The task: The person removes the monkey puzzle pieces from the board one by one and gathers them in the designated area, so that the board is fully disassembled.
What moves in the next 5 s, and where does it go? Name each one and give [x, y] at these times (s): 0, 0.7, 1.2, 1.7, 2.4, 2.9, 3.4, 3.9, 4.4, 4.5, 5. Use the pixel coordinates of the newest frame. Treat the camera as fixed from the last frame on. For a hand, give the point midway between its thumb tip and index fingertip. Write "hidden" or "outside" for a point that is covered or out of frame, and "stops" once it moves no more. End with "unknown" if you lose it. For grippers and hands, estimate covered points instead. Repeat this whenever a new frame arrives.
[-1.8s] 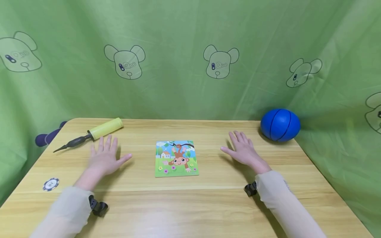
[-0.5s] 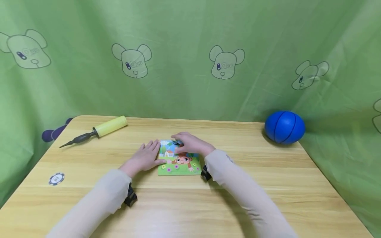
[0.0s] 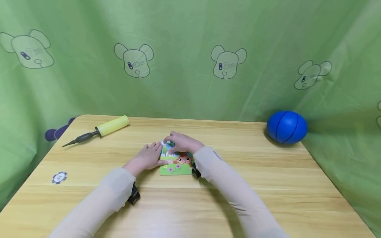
puzzle piece with cloud and tree: [168, 146] [168, 145] [170, 145] [177, 141] [213, 142] stops
right hand: [175, 147] [176, 146] [180, 141] [190, 137] [224, 138] [225, 139] [226, 138] [219, 136] [196, 143] [193, 145] [185, 147]

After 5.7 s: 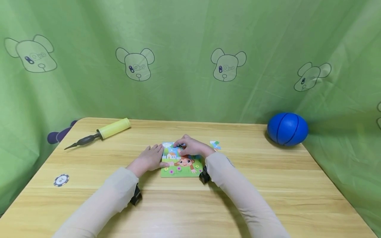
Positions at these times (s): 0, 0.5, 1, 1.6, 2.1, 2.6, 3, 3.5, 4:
puzzle piece with branch and monkey tail: [180, 147] [181, 146] [183, 144] [190, 141] [222, 142] [233, 145] stops
right hand: [185, 150] [186, 149] [191, 144] [205, 137] [233, 137] [244, 140] [245, 141] [245, 141] [241, 138]

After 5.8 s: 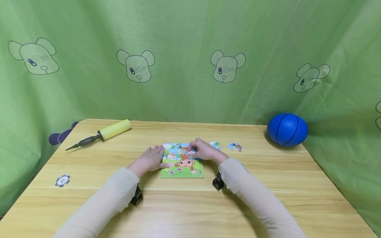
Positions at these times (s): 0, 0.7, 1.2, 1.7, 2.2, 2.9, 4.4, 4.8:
puzzle piece with branch end and sky: [193, 149] [194, 149] [194, 147] [196, 145] [224, 144] [253, 146] [257, 149] [257, 149]
right hand: [198, 154] [198, 150] [200, 147] [208, 143] [237, 144] [266, 146] [260, 142] [240, 139]

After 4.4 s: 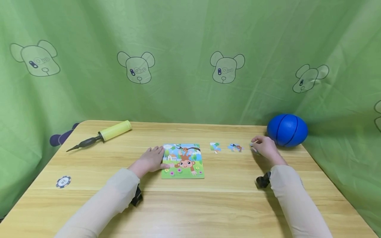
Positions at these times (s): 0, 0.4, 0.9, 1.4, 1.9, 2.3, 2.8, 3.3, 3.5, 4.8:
puzzle piece with house and fence: [171, 160] [171, 160] [171, 160] [171, 160] [171, 160] [171, 160] [171, 159] [172, 157] [172, 157] [212, 159]
right hand: [260, 142] [240, 140] [212, 145] [192, 150] [185, 153] [183, 157] [183, 157] [184, 154] [184, 153] [224, 154]

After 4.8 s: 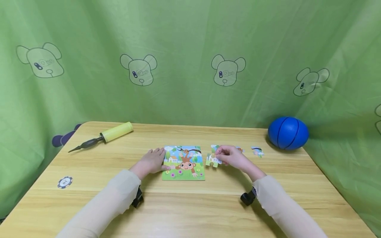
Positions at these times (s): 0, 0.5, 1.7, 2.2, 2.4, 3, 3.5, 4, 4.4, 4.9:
puzzle piece with house and fence: [213, 161] [220, 167] stops
right hand: [224, 156] [232, 161] [226, 158] [209, 156] [202, 157] [193, 158] [193, 159] [193, 158] [195, 154] [199, 151]

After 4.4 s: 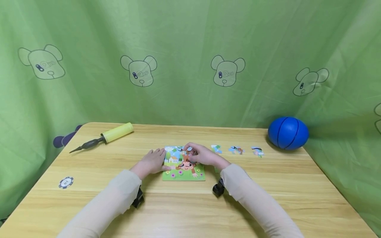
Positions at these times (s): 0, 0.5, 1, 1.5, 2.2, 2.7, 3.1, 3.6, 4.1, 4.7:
puzzle piece with monkey face: [186, 159] [188, 158] [205, 159] [231, 165] [242, 167] stops
right hand: [195, 154] [199, 151] [219, 154] [243, 158] [253, 162] [252, 163] [251, 161] [237, 156] [215, 157] [199, 162]

